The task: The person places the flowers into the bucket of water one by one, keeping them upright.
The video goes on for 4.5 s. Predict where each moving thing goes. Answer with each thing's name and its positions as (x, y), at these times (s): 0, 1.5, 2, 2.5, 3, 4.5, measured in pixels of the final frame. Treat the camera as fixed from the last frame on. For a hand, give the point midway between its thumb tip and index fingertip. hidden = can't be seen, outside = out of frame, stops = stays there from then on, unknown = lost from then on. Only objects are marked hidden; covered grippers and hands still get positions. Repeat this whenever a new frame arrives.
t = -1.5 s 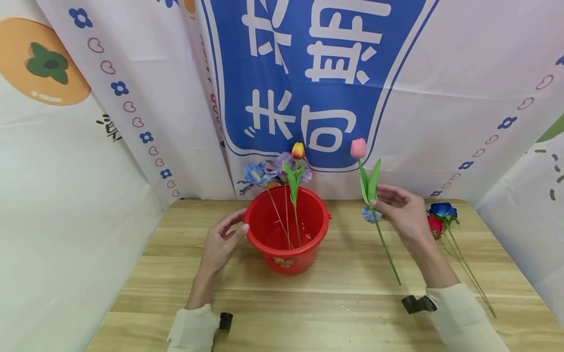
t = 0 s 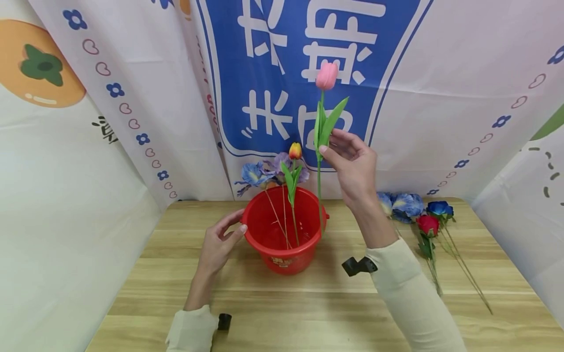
pink tulip: (321, 142) (303, 190) stops
right hand: (317, 139) (308, 175) (325, 183) (363, 196) (396, 211) (418, 245)

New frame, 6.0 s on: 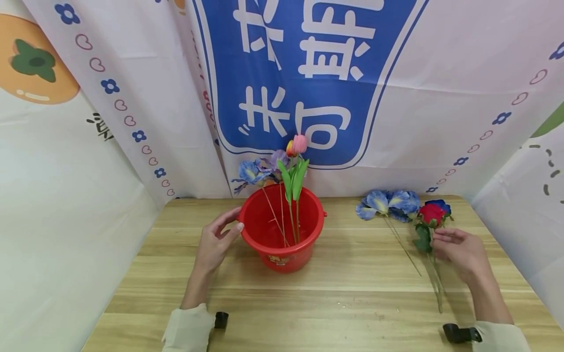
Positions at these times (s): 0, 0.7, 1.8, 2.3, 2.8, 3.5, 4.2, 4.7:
red rose: (432, 228) (451, 217) (429, 217) (414, 202) (376, 203) (349, 208) (349, 210) (348, 201)
blue iris: (404, 205) (404, 205) (404, 205) (396, 217) (388, 229) (406, 233) (395, 240) (395, 240)
right hand: (420, 237) (438, 224) (425, 222) (409, 207) (379, 209) (348, 212) (349, 215) (346, 207)

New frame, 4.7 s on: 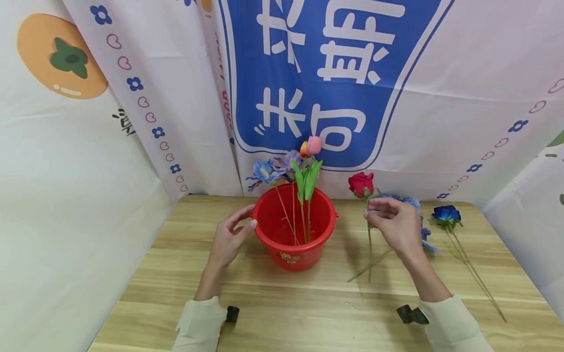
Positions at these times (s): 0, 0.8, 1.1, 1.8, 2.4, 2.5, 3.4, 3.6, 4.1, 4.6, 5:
red rose: (366, 199) (343, 166) (328, 157) (288, 160) (268, 178) (267, 180) (265, 191) (261, 200) stops
right hand: (358, 209) (336, 177) (320, 168) (283, 166) (265, 184) (263, 187) (261, 197) (260, 199) (263, 203) (274, 201) (307, 196)

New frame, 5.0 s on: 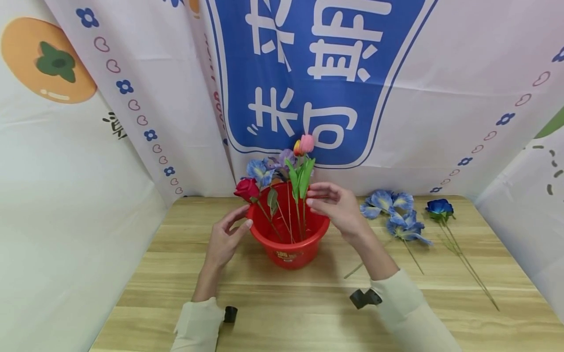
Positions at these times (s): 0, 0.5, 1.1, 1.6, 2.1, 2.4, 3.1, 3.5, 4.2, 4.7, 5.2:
blue iris: (405, 229) (405, 229) (405, 229) (405, 229) (402, 228) (401, 227) (404, 217) (404, 192) (389, 157) (347, 131) (307, 120)
right hand: (301, 194) (351, 203) (374, 225) (382, 240) (380, 243) (379, 240) (379, 232) (382, 213) (365, 187) (332, 167) (297, 157)

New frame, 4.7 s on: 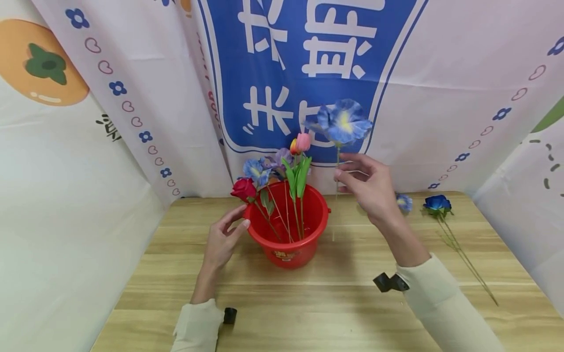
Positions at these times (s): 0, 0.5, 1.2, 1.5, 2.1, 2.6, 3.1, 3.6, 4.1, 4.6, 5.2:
blue iris: (341, 129) (301, 119) (271, 135) (271, 142) (271, 157) stops
right hand: (329, 166) (293, 156) (270, 166) (269, 172) (268, 183) (268, 187) (273, 189) (288, 188) (331, 187) (376, 199) (389, 208)

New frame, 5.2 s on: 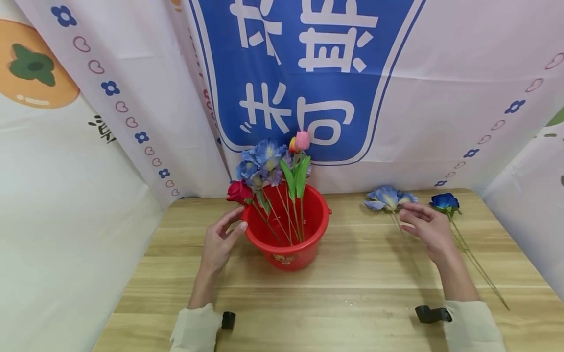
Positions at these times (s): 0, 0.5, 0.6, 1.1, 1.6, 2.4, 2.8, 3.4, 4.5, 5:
blue iris: (389, 200) (389, 200) (389, 200) (389, 200) (389, 204) (387, 191) (382, 183) (359, 153) (282, 122) (276, 125)
right hand: (392, 208) (396, 213) (393, 214) (391, 216) (387, 224) (381, 214) (379, 207) (358, 184) (285, 157) (277, 157)

